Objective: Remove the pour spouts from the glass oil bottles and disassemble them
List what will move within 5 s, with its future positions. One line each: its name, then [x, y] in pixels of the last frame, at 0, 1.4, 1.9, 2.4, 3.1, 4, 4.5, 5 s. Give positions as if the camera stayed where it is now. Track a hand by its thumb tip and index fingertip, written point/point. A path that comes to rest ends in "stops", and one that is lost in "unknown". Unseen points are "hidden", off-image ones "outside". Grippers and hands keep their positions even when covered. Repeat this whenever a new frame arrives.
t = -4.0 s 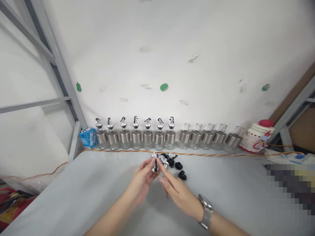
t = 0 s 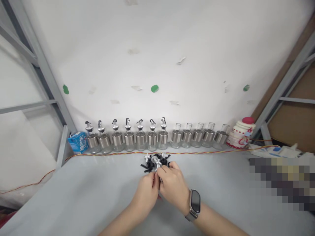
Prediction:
silver pour spout top: hidden [160, 170] [164, 176] [163, 183] [160, 180] [161, 177] [163, 172] [164, 171]
left hand: [159, 173]/[161, 185] [157, 173]/[156, 182] [160, 178]/[157, 179] [159, 179]/[160, 186] [155, 172]/[155, 185] [148, 162]/[155, 177] [137, 156]/[150, 166] [144, 160]/[150, 161]
right hand: [164, 176]/[160, 180] [163, 173]/[157, 164] [162, 182]/[162, 173] [160, 193]/[158, 183] [159, 189]/[154, 179] [163, 179]/[161, 177] [163, 176]/[161, 170] [165, 177]/[161, 168]

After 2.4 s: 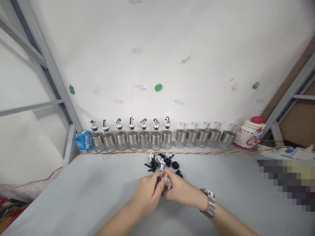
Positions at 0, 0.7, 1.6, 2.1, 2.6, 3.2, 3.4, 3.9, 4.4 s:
silver pour spout top: [167, 182] [164, 180] [165, 177] [167, 171] [168, 170] [163, 178] [163, 182] [165, 185] [163, 185]
left hand: [163, 179]/[164, 186] [159, 171]/[159, 185] [152, 161]/[159, 177] [140, 155]/[154, 165] [148, 159]/[153, 160] [159, 169]/[161, 182] [159, 170]/[158, 182] [162, 173]/[160, 186] [161, 173]/[158, 184]
right hand: [164, 192]/[162, 182] [163, 189]/[158, 178] [167, 179]/[165, 176] [167, 176]/[165, 170] [169, 177]/[165, 168] [167, 183]/[157, 173] [164, 187]/[158, 180] [163, 190]/[160, 193] [162, 185]/[161, 185]

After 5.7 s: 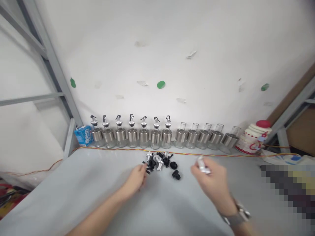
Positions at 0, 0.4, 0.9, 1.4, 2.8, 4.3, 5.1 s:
glass oil bottle with steel sleeve: [167, 136] [167, 136] [167, 136] [167, 136] [171, 153] [164, 185] [162, 185]
silver pour spout top: [203, 167] [171, 175] [157, 173] [149, 175] stops
silver pour spout with black lever: [168, 121] [168, 121] [168, 121] [168, 121] [191, 126] [185, 158] [178, 155]
black rubber spout stopper: [168, 127] [168, 127] [168, 127] [168, 127] [185, 135] [179, 165] [173, 162]
left hand: [151, 164]/[148, 176] [155, 167]/[149, 174] [147, 163]/[147, 169] [153, 179]/[149, 180] [145, 159]/[148, 160] [165, 205]/[165, 177] [157, 185]/[171, 197]
right hand: [188, 170]/[193, 178] [165, 179]/[167, 175] [163, 180]/[162, 172] [162, 173]/[163, 168] [170, 156]/[178, 142] [174, 156]/[181, 167] [173, 154]/[178, 165]

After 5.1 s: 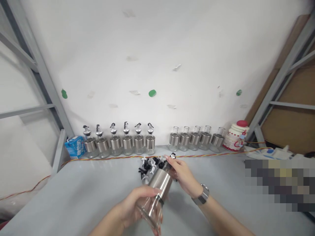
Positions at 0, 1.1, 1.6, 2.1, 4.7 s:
glass oil bottle with steel sleeve: [158, 188] [156, 193] [161, 191] [160, 199] hidden
silver pour spout with black lever: [172, 158] [178, 157] [178, 159] [186, 157] hidden
black rubber spout stopper: [168, 165] [173, 165] [174, 166] [181, 167] hidden
left hand: [154, 190]/[168, 200] [156, 207]/[159, 191] [166, 210]/[162, 192] unknown
right hand: [167, 157]/[173, 168] [176, 159]/[168, 162] [168, 158]/[175, 168] [179, 160]/[174, 164] unknown

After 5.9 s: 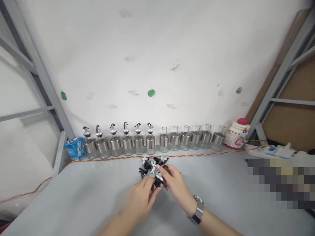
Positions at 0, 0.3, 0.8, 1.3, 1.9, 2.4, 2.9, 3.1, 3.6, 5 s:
silver pour spout with black lever: [158, 177] [156, 176] [155, 175] [153, 174] [154, 178] [155, 175] [159, 166] [156, 168] [152, 174] [150, 180]
black rubber spout stopper: [157, 183] [153, 180] [151, 178] [149, 175] [150, 180] [144, 170] [134, 170] [132, 169] [129, 168] [129, 168]
left hand: [158, 188]/[157, 188] [156, 185]/[155, 181] [152, 177]/[154, 184] [150, 171]/[152, 180] [148, 176]/[149, 183] [142, 163]/[142, 178] [138, 167]/[134, 171] [138, 166]/[136, 163] [152, 180]/[153, 172] [148, 172]/[152, 182]
right hand: [159, 166]/[160, 172] [160, 167]/[160, 173] [158, 169]/[159, 177] [159, 175]/[158, 177] [156, 169]/[154, 181] [159, 179]/[157, 179] [161, 164]/[162, 169] [158, 169]/[158, 170] [160, 166]/[159, 175] [153, 194]/[151, 179]

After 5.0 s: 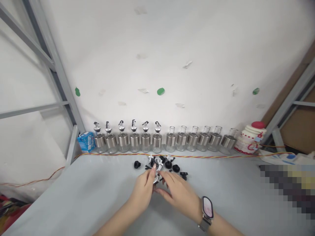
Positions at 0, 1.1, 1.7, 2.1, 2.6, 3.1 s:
left hand: [155, 169]/[158, 180] [155, 170]/[159, 177] [161, 181]/[161, 177] [158, 177]/[161, 180] [157, 173]/[160, 182] [158, 175]/[162, 178]
right hand: [159, 191]/[158, 177] [162, 189]/[159, 165] [163, 183]/[157, 171] [162, 185]/[157, 169] [162, 189]/[157, 177] [161, 184]/[154, 172]

